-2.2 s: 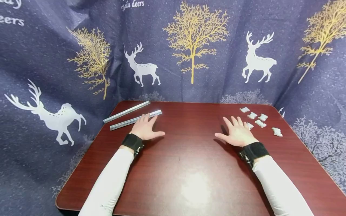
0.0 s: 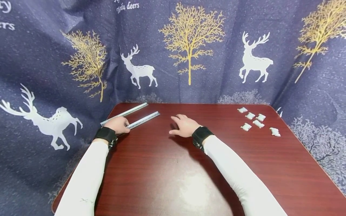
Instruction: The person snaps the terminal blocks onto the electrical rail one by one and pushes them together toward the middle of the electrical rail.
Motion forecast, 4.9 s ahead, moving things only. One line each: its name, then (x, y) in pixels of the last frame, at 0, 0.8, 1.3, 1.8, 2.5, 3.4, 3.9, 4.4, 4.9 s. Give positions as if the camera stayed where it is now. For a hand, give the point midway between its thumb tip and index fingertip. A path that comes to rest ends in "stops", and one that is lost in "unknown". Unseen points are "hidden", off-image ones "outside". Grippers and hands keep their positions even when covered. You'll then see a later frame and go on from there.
slotted metal DIN rail: (135, 124) (149, 127) (159, 129) (166, 130) (175, 132) (183, 134) (186, 133) stops
left hand: (126, 130) (137, 133) (144, 135) (150, 136) (157, 136) (162, 138) (163, 135) stops
right hand: (170, 124) (171, 123) (174, 126) (178, 128) (187, 133) (201, 137) (204, 135) stops

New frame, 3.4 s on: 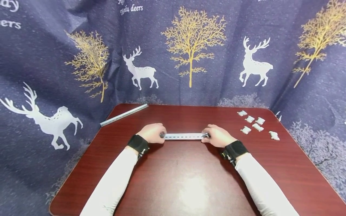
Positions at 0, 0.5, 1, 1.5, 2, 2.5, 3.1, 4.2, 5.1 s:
right hand: (201, 139) (204, 137) (205, 136) (205, 135) (206, 135) (206, 135) (207, 135) (241, 125) (246, 129)

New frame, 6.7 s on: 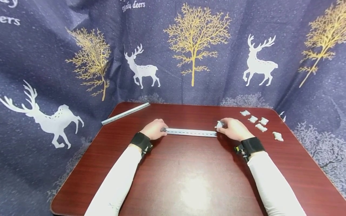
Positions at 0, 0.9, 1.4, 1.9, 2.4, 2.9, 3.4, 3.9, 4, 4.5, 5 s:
small gray terminal block: (220, 125) (194, 126) (191, 127) (189, 128) (185, 130) (183, 131) (182, 131) (181, 130) (181, 130) (183, 131) (185, 131)
left hand: (166, 132) (167, 132) (167, 132) (173, 125) (179, 128) (180, 129) (178, 130) (177, 129) (177, 129) (179, 129) (174, 127)
right hand: (218, 125) (194, 126) (189, 128) (188, 129) (184, 131) (182, 131) (181, 131) (182, 131) (182, 132) (184, 133) (186, 133)

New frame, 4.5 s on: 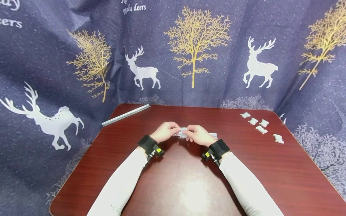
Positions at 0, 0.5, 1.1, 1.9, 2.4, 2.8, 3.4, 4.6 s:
left hand: (179, 131) (174, 129) (169, 134) stops

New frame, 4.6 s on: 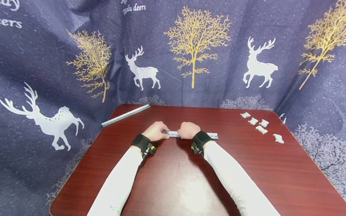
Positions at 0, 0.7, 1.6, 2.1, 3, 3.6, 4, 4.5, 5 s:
right hand: (180, 134) (180, 133) (182, 135) (204, 130) (275, 131) (284, 136) (278, 137) (276, 141) (276, 141)

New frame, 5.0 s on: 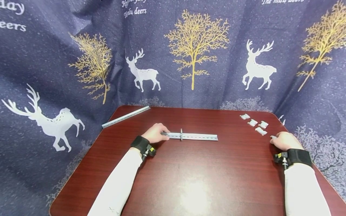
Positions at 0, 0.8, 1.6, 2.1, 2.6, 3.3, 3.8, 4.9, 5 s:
small gray terminal block: (275, 139) (265, 133) (236, 127) (220, 125) (208, 127) (197, 130) (190, 133) (185, 135) (185, 135)
left hand: (169, 136) (169, 136) (169, 136) (169, 136) (169, 136) (170, 131) (176, 128) (180, 136) (180, 136)
right hand: (275, 142) (266, 134) (234, 127) (218, 126) (206, 128) (196, 133) (188, 134) (181, 137) (181, 137)

